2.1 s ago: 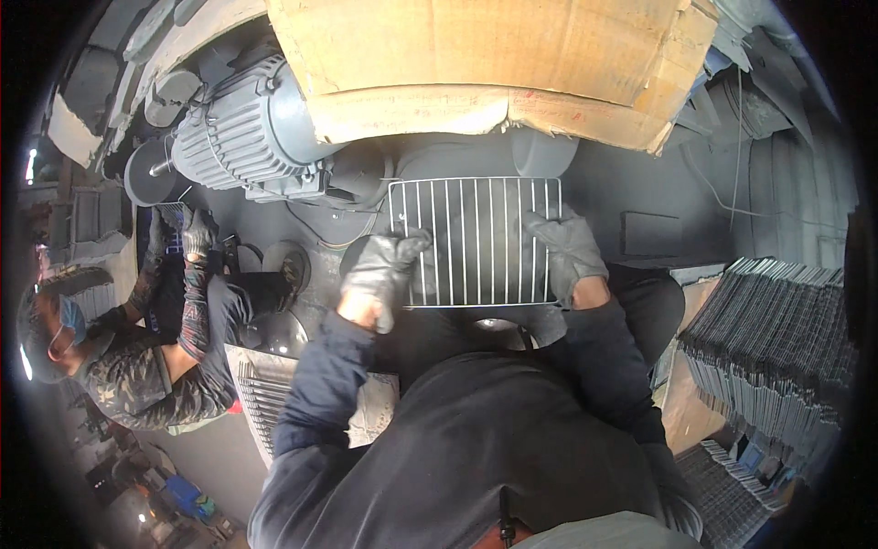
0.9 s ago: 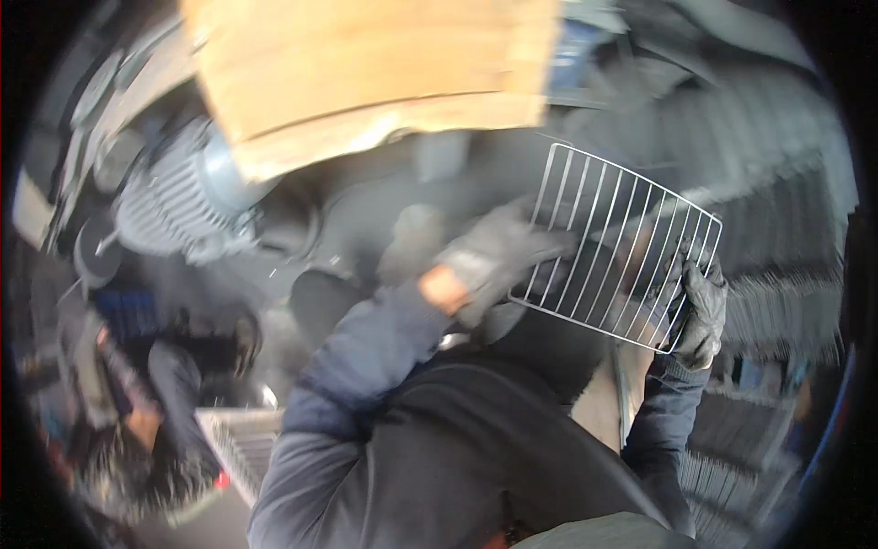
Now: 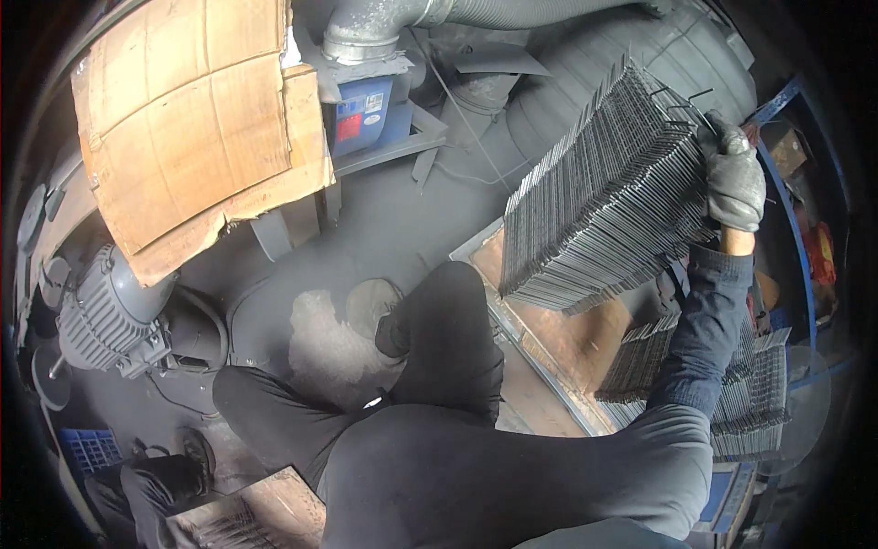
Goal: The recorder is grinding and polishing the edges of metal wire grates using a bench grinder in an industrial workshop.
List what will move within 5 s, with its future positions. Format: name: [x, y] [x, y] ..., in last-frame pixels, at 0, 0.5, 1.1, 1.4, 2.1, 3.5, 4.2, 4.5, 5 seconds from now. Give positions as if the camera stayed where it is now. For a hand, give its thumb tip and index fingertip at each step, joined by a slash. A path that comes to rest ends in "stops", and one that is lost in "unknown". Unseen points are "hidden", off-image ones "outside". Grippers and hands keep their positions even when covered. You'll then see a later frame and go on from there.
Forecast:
metal wire grate: [668, 107] [679, 123] [684, 125] [698, 132] [691, 132] [715, 144] [709, 134] stops
left hand: [164, 496]/[153, 489] [180, 440]/[157, 429] [700, 125]/[672, 103] [673, 132]/[667, 107] [690, 146]/[661, 100] [712, 131]/[690, 111] [686, 128]/[666, 117] [680, 127]/[660, 112] [685, 135]/[667, 120]
right hand: [708, 136]/[712, 117] [797, 192]/[801, 183] [725, 187]/[738, 184] [749, 180]/[746, 177] [744, 200]/[741, 189] [752, 185]/[754, 189] [739, 198]/[746, 205] [745, 196]/[750, 198] [761, 188]/[769, 196]

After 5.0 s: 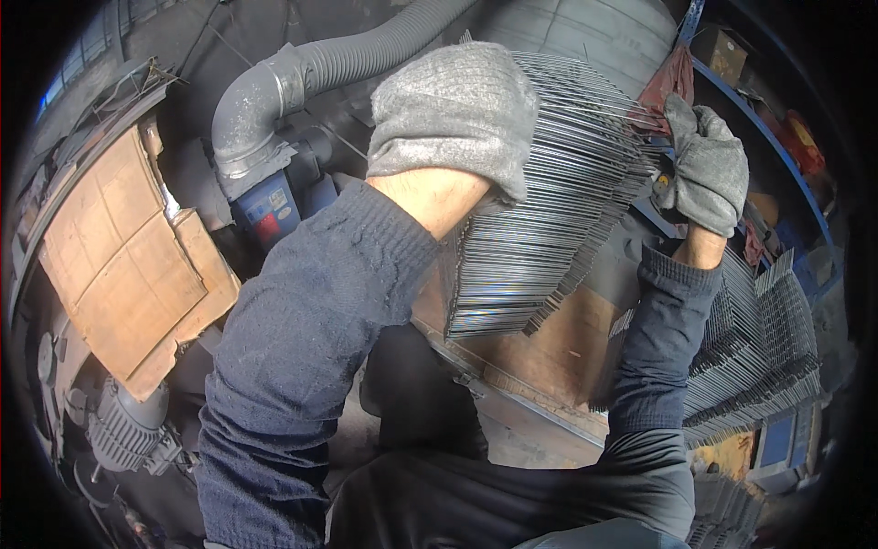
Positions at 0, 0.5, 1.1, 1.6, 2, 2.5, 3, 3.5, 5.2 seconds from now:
metal wire grate: [576, 75] [574, 82] [559, 80] [514, 80] hidden hidden hidden hidden hidden
metal wire grate: hidden hidden hidden hidden outside outside outside [260, 493] [258, 379]
left hand: [512, 105]/[492, 100] [517, 81]/[490, 84] [507, 116]/[489, 111] [530, 142]/[533, 88] [247, 432]/[210, 410] outside outside [248, 480]/[241, 473] [242, 390]/[244, 390]
right hand: [673, 107]/[693, 111] [654, 120]/[669, 130] [651, 129]/[669, 132] [675, 154]/[673, 131] [352, 396]/[364, 323] [321, 420]/[300, 404] [324, 437]/[302, 424] [293, 426]/[293, 419] [297, 346]/[300, 348]

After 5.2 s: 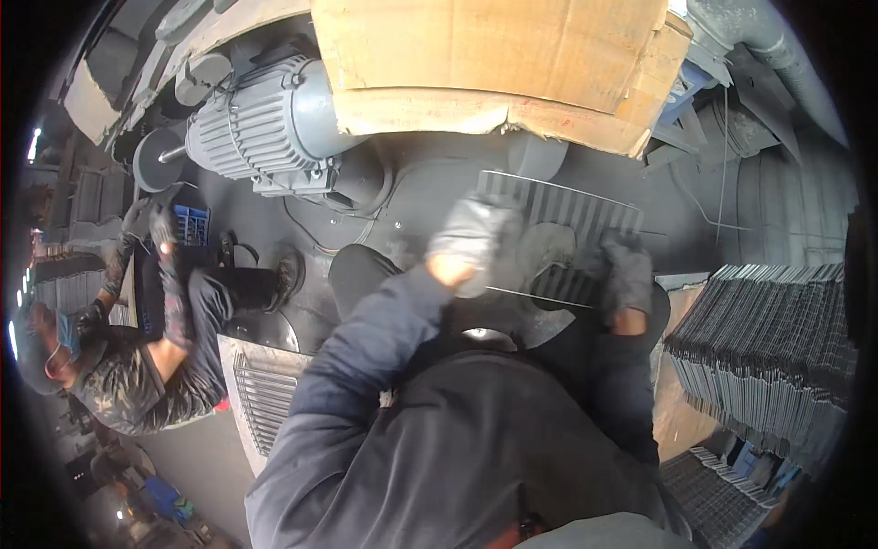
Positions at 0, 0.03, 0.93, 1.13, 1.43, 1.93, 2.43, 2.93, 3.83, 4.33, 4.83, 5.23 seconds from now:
metal wire grate: [553, 242] [564, 246] [480, 239] [548, 244] [495, 240] [574, 242] [590, 241] [598, 307] [549, 304] [543, 218] [502, 285] [597, 285]
left hand: [493, 209]/[490, 208] [510, 212]/[507, 207] [432, 224]/[438, 224] [504, 227]/[505, 223] [452, 244]/[455, 218] [521, 207]/[535, 209] [548, 219]/[556, 216] [534, 280]/[533, 248] [481, 268]/[466, 237] [485, 213]/[483, 203] [453, 260]/[445, 242] [510, 287]/[479, 235]
right hand: [589, 229]/[583, 228] [603, 233]/[596, 234] [542, 219]/[539, 224] [604, 233]/[595, 238] [555, 224]/[554, 227] [644, 229]/[620, 211] [657, 243]/[643, 221] [647, 329]/[653, 310] [594, 299]/[610, 269] [584, 207]/[589, 204] [565, 236]/[585, 217] [627, 289]/[612, 270]

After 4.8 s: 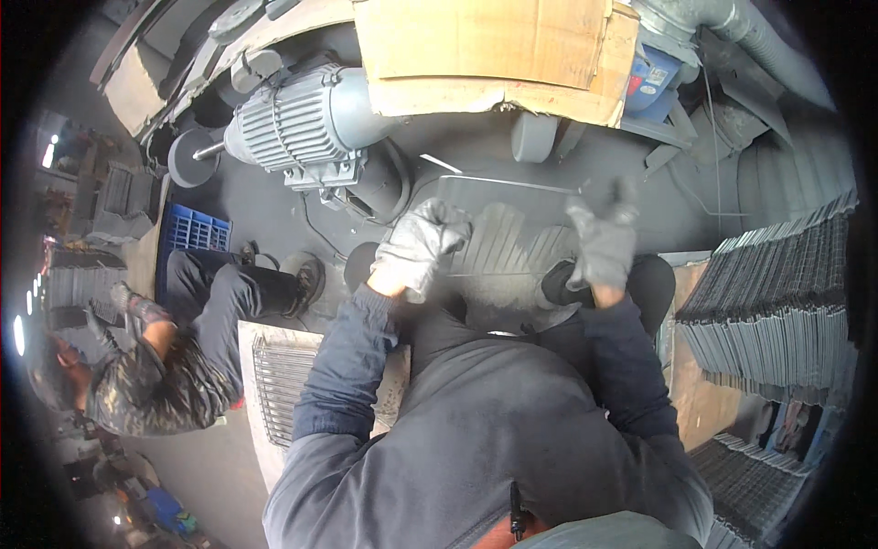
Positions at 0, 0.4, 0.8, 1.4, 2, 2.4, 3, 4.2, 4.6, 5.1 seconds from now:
metal wire grate: [510, 229] [590, 207] [525, 222] [530, 214] [507, 219] [570, 225] [577, 223] hidden hidden hidden
left hand: [467, 233]/[461, 218] [518, 230]/[488, 185] [481, 222]/[482, 219] [488, 202]/[491, 205] [472, 203]/[474, 209] [526, 206]/[523, 214] [528, 205]/[538, 197] [541, 227]/[531, 199] [215, 340]/[205, 335] [228, 286]/[221, 262]
right hand: [564, 200]/[581, 188] [623, 233]/[608, 223] [624, 229]/[628, 226] [572, 200]/[570, 211] [553, 210]/[556, 213] [606, 226]/[605, 216] [616, 221]/[608, 208] unknown

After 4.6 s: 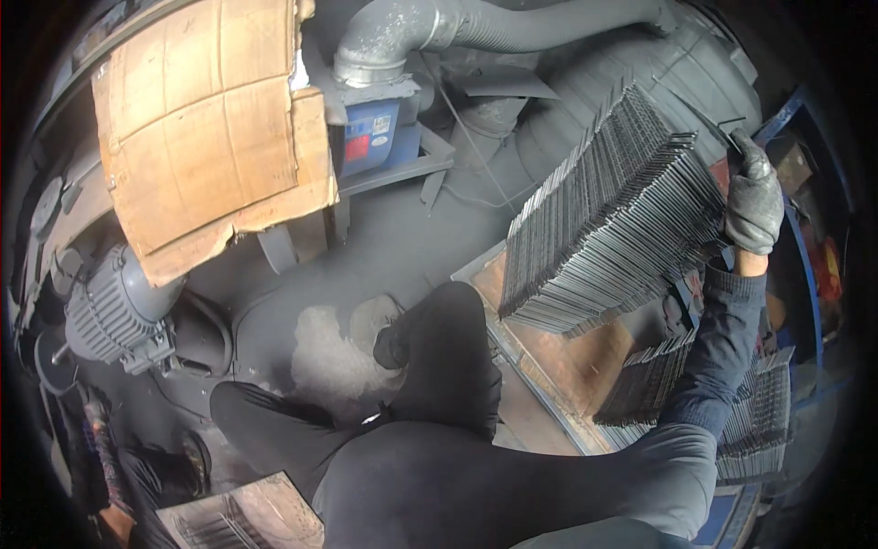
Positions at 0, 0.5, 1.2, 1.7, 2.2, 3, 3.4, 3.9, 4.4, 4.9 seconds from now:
left hand: [146, 532]/[137, 531] [122, 477]/[108, 458] [79, 192]/[68, 190] [267, 308]/[256, 294] [291, 294]/[283, 284] [307, 300]/[298, 290] [309, 309]/[298, 296] [308, 301]/[295, 287] [301, 299]/[303, 288] [309, 295]/[305, 284]

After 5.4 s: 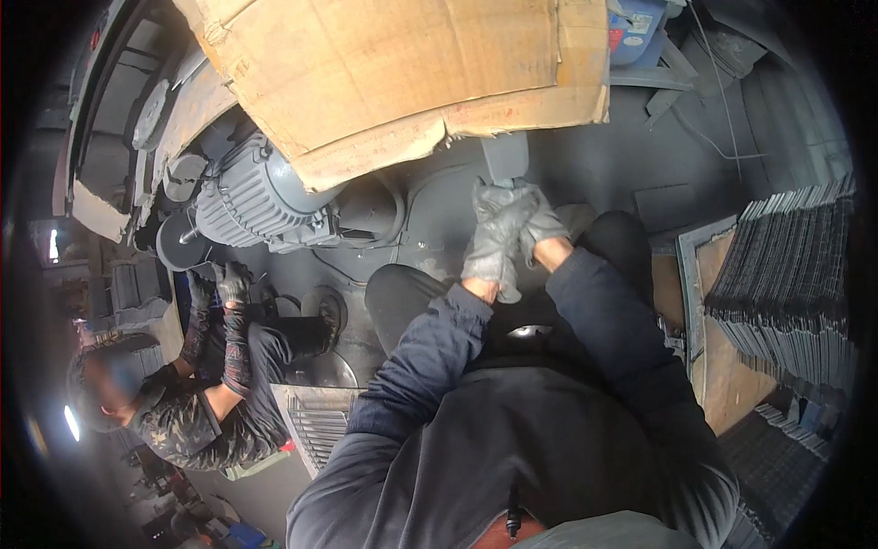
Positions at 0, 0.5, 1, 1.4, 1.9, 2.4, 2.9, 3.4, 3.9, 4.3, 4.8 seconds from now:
left hand: [519, 213]/[520, 193] [520, 209]/[516, 189] [526, 211]/[523, 194] [513, 220]/[515, 205] [507, 228]/[513, 208] [515, 220]/[514, 201] [522, 211]/[513, 209] [526, 214]/[513, 213] stops
right hand: [492, 199]/[484, 199] [505, 190]/[489, 194] [511, 192]/[502, 190] [499, 200]/[491, 188] [506, 180]/[496, 188] [513, 182]/[495, 186] [513, 187]/[498, 189] [517, 188]/[506, 191] [515, 194]/[504, 191] [522, 192]/[508, 190] [513, 196]/[506, 191]

